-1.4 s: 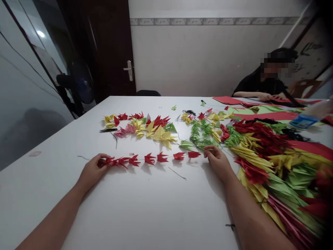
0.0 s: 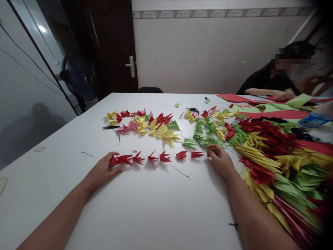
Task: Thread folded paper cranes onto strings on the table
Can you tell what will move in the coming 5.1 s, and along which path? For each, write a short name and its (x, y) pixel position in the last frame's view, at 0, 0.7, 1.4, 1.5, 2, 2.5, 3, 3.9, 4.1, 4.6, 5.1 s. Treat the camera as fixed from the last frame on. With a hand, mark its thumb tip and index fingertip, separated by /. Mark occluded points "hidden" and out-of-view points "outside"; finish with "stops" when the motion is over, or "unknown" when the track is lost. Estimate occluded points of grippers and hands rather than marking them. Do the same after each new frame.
left hand: (121, 166)/(118, 155) (122, 163)/(121, 156) (120, 163)/(120, 153) (128, 164)/(127, 151) (151, 160)/(153, 153) (154, 159)/(154, 150) (150, 158)/(152, 153) (164, 158)/(163, 157) (155, 155)/(155, 152) (174, 155)/(171, 157) (200, 157)/(199, 156)
right hand: (208, 150)/(206, 149) (211, 149)/(209, 148) (200, 143)/(198, 142) (205, 147)/(202, 144) (214, 162)/(207, 156) (209, 169)/(207, 167) (206, 154)/(209, 157) (204, 154)/(203, 156) stops

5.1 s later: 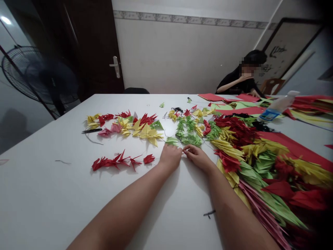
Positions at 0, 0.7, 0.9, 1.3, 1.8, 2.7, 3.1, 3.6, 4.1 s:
string of red paper cranes: (133, 162) (125, 162) (124, 163) (129, 164) stops
left hand: (179, 154)/(179, 153) (148, 160)/(152, 150) (141, 157)/(147, 149) (117, 159)/(114, 150) (110, 170)/(112, 166) (107, 169)/(112, 168) (110, 169)/(113, 163) (108, 169)/(112, 164) (110, 169)/(113, 166)
right hand: (183, 151)/(183, 152) (184, 151)/(184, 152) (184, 150)/(185, 151) (191, 147)/(191, 148) (110, 170)/(112, 160) (119, 167)/(114, 168) (117, 168)/(112, 171) (116, 168)/(113, 169) (118, 169)/(112, 162)

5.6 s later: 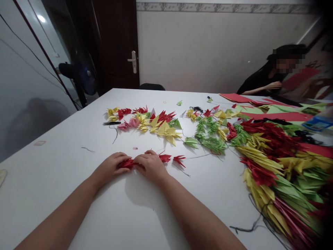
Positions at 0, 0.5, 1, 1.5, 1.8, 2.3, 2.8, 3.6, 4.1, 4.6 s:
left hand: (130, 169)/(132, 160) (128, 167)/(129, 161) (131, 165)/(133, 159) (130, 166)/(129, 161) (130, 167)/(129, 162) (128, 162)/(128, 164) (129, 163)/(130, 164) (128, 162)/(129, 160) (129, 165)/(130, 159) (129, 165)/(130, 162)
right hand: (135, 165)/(133, 165) (135, 165)/(133, 165) (140, 164)/(136, 158) (143, 163)/(140, 162) (140, 162)/(140, 163) (138, 165)/(136, 165) (135, 165)/(131, 165) (139, 161)/(132, 162) (137, 161)/(136, 164) (137, 161)/(135, 159)

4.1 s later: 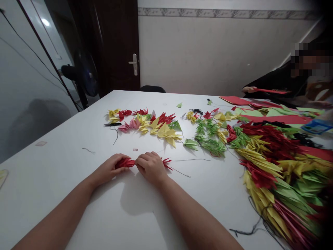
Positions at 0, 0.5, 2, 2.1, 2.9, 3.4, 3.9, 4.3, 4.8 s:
left hand: (129, 167)/(131, 160) (130, 166)/(130, 163) (127, 170)/(131, 158) (129, 169)/(132, 158) (126, 162)/(128, 164) (118, 162)/(123, 157) (117, 162)/(121, 151) (123, 162)/(125, 158) (120, 160)/(122, 157)
right hand: (137, 162)/(137, 165) (137, 162)/(135, 160) (134, 167)/(132, 169) (133, 167)/(132, 170) (142, 165)/(140, 168) (142, 164)/(139, 154) (144, 166)/(142, 153) (142, 161)/(139, 163) (142, 163)/(138, 162)

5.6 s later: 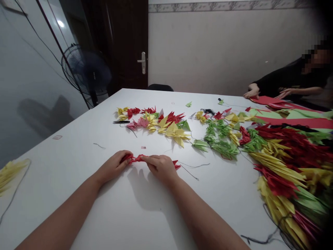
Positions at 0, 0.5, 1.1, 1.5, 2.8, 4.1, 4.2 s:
left hand: (131, 158)/(132, 156) (133, 161)/(133, 156) (135, 164)/(137, 156) (136, 164)/(137, 156) (141, 165)/(141, 159) (135, 164)/(138, 158) (135, 164)/(138, 158)
right hand: (149, 161)/(139, 158) (145, 165)/(136, 159) (145, 164)/(138, 156) (149, 158)/(146, 159) (141, 159)/(140, 160) (147, 161)/(145, 163) (148, 162)/(146, 164)

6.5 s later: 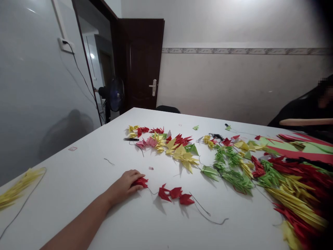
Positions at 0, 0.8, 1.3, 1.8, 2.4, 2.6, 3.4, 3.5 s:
left hand: (143, 186)/(146, 177) (143, 186)/(146, 177) (146, 187)/(149, 178) (129, 186)/(133, 176) (141, 191)/(142, 183) (140, 188)/(142, 184) (134, 189)/(141, 177) (139, 192)/(143, 174)

